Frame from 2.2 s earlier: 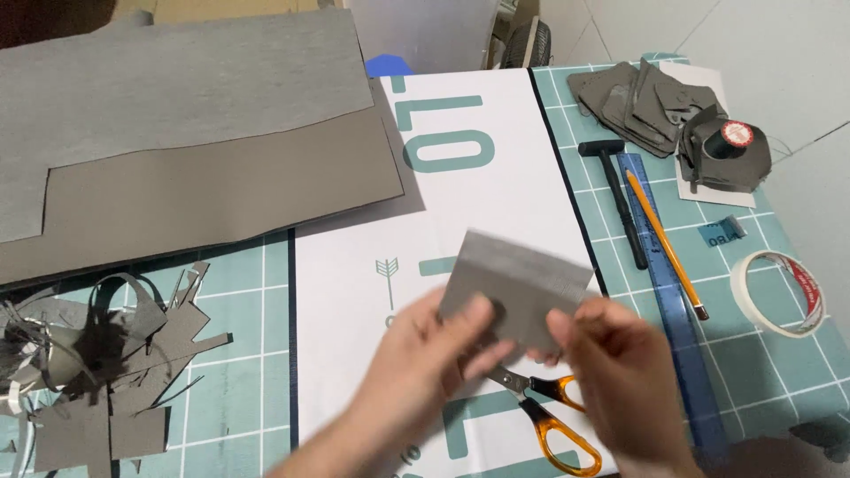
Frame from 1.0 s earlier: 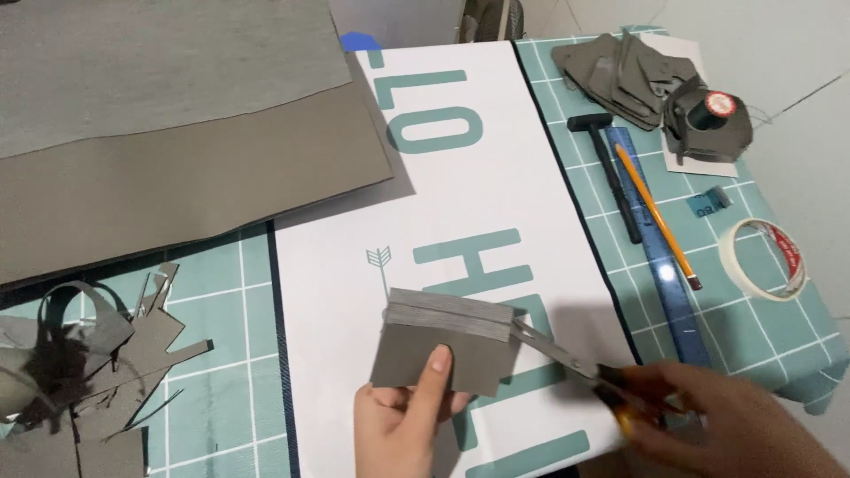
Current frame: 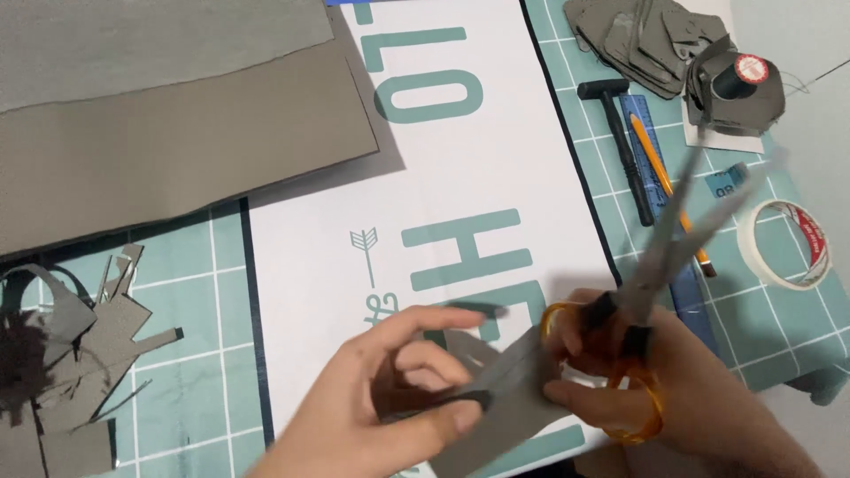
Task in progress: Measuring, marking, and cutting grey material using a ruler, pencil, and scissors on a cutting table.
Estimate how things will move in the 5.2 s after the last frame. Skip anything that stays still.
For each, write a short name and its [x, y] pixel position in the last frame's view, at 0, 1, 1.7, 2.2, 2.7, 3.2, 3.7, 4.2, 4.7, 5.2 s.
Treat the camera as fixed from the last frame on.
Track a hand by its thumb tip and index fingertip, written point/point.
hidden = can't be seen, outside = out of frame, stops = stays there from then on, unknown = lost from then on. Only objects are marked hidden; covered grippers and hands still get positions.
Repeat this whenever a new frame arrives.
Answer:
small layered grey material piece: [498, 398] [490, 405] [494, 394] [478, 374] [485, 383] [496, 399] [496, 400] [485, 389] [485, 382] [491, 386]
orange-handled scissors: [635, 303] [654, 329] [681, 332] [608, 381] [569, 407] [736, 365] [721, 349] [704, 358] [562, 411] [572, 417]
left hand: [484, 412]/[489, 323] [509, 373]/[468, 395] [514, 357]/[503, 375] [495, 339]/[473, 357] [500, 346]/[476, 370] [512, 357]/[500, 379] [510, 355]/[501, 374] [502, 347]/[489, 364] [504, 348]/[482, 367] [507, 353]/[489, 371]
right hand: [550, 390]/[593, 361] [570, 367]/[573, 340] [536, 373]/[590, 350] unknown

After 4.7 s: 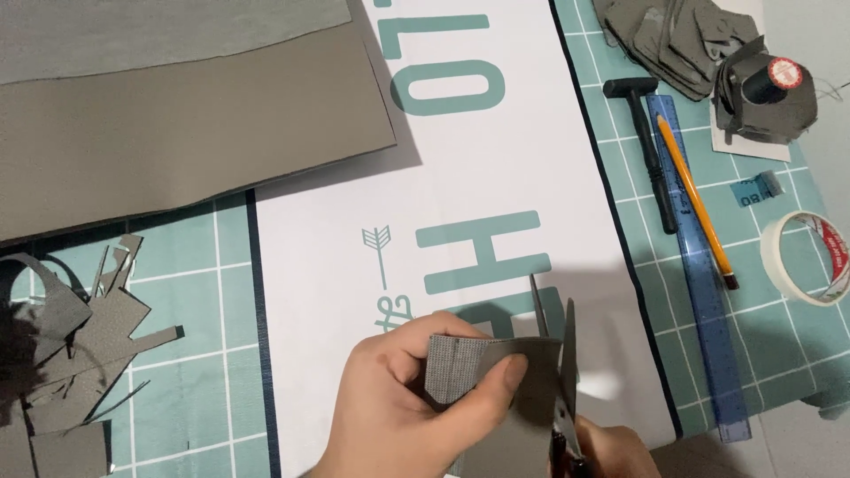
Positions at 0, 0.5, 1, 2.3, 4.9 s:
small layered grey material piece: [498, 401] [505, 407] [503, 407] [473, 430] [488, 386]
orange-handled scissors: [564, 418] [572, 422] [569, 420] [578, 436] [714, 349]
left hand: [519, 365]/[495, 385] [523, 371]/[503, 391] [524, 368]/[504, 388] [512, 393]/[468, 417] [512, 372]/[488, 391]
right hand: [548, 454]/[551, 455] [558, 428]/[564, 446] [560, 444]/[568, 458] outside/[569, 453] [595, 355]/[604, 354]

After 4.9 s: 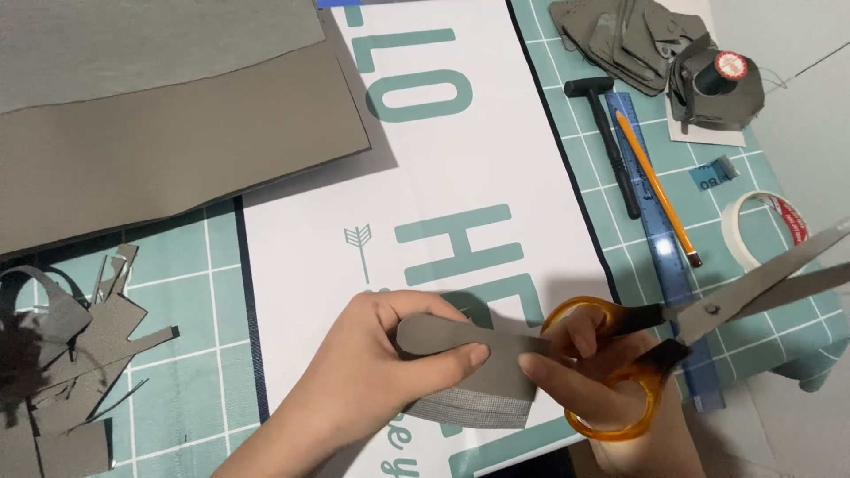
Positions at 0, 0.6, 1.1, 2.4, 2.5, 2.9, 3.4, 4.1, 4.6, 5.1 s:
small layered grey material piece: [471, 372] [468, 366] [462, 360] [469, 370] [470, 370] [469, 368] [471, 368] [465, 368] [453, 370] [441, 379]
orange-handled scissors: [684, 325] [693, 312] [682, 315] [557, 393] [558, 393] [559, 397] [562, 396] [562, 396] [559, 400] [563, 409]
left hand: [486, 349]/[463, 367] [486, 333]/[473, 355] [478, 332]/[469, 342] [485, 341]/[483, 339] [486, 342]/[484, 338] [483, 340]/[479, 337] [484, 339]/[480, 338] [480, 339]/[475, 337] [471, 338]/[457, 350] [460, 349]/[448, 360]
right hand: [575, 340]/[585, 339] [567, 329]/[584, 324] [573, 375]/[592, 368] [542, 431]/[553, 459] [540, 408]/[554, 459] [542, 452]/[556, 459] [543, 458]/[563, 464] [553, 470]/[560, 466] [559, 430]/[564, 473] [563, 434]/[561, 456]

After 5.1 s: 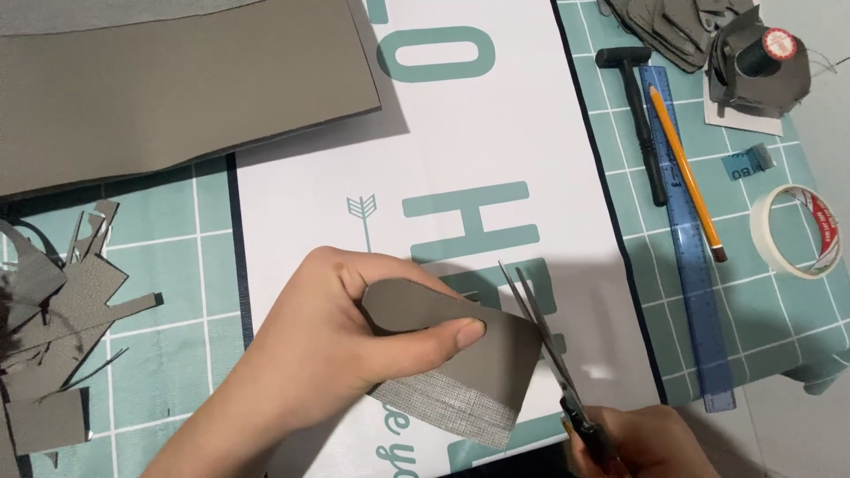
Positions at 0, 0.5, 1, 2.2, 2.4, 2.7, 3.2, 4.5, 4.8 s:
small layered grey material piece: [454, 361] [445, 376] [445, 380] [465, 383] [463, 398] [464, 401] [490, 297] outside [279, 382]
orange-handled scissors: [568, 396] [578, 416] [576, 417] [623, 270] stops
left hand: [477, 331]/[463, 341] [471, 350]/[471, 348] [470, 358]/[472, 353] [490, 363]/[465, 368] [497, 388]/[474, 393] [501, 400]/[509, 348] [503, 315]/[518, 293] outside [283, 421]/[294, 399]
right hand: [563, 419]/[560, 441] outside outside/[579, 475] [571, 354]/[549, 338] [516, 381]/[518, 406] [515, 400]/[542, 426] [531, 344]/[532, 354] outside [404, 277]/[327, 273]

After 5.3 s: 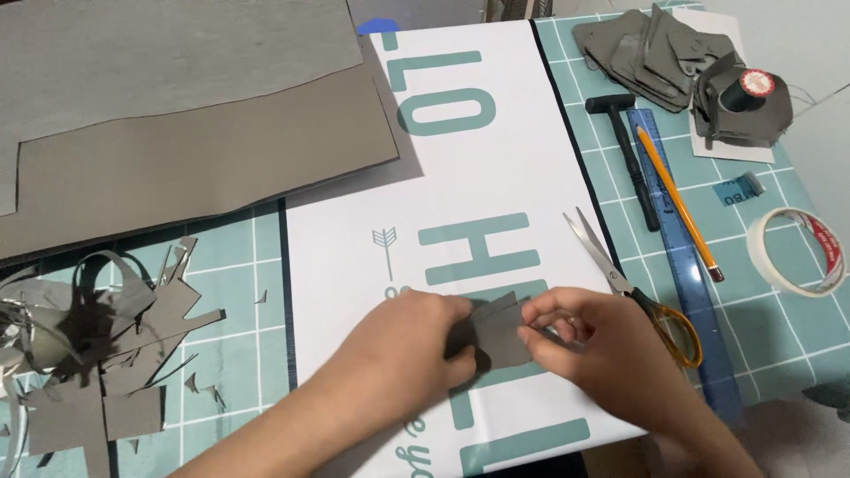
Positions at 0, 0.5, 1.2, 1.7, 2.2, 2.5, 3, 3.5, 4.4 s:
small layered grey material piece: [491, 335] [470, 314] [468, 322] [474, 323] [473, 330] [473, 326] [523, 294] [468, 304] [464, 304]
left hand: [464, 357]/[445, 353] [501, 352]/[508, 320] [498, 359]/[507, 325] [507, 348]/[509, 329] [498, 344]/[495, 341] [506, 360]/[508, 355] [495, 332]/[477, 256] [473, 293]/[510, 279] [470, 296]/[498, 271]
right hand: [527, 341]/[526, 333] [524, 332]/[526, 322] [526, 310]/[521, 284] [528, 303]/[520, 272] [505, 334]/[519, 301] [508, 331]/[522, 319] [570, 330]/[564, 291] [508, 342]/[512, 335] [525, 350]/[534, 333]

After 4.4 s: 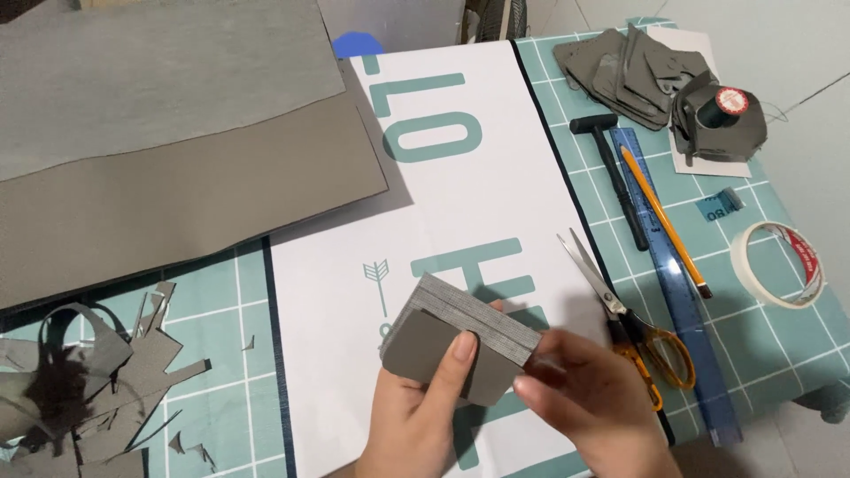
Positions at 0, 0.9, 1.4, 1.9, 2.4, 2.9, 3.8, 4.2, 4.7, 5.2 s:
small layered grey material piece: [460, 340] [472, 321] [468, 323] [464, 322] [469, 323] [464, 323] [450, 309] [441, 305] [431, 309] [434, 308]
orange-handled scissors: [619, 312] [619, 312] [619, 312] [619, 312] [619, 312] [619, 312] [627, 313] [587, 371] [527, 359] [527, 355]
left hand: [468, 340]/[494, 309] [433, 339]/[438, 302] [434, 341]/[430, 293] [427, 338]/[436, 267] [442, 337]/[433, 253] [492, 353]/[507, 337] [470, 336]/[487, 333] [469, 332]/[482, 339] [460, 331]/[454, 369] [463, 332]/[454, 365]
right hand: [523, 380]/[531, 361] [504, 328]/[512, 310] [501, 327]/[510, 315] [504, 325]/[514, 317] [514, 329]/[522, 321] [524, 346]/[532, 333] [640, 377]/[672, 355] [561, 413]/[561, 379] [512, 375]/[509, 409] [511, 381]/[513, 423]

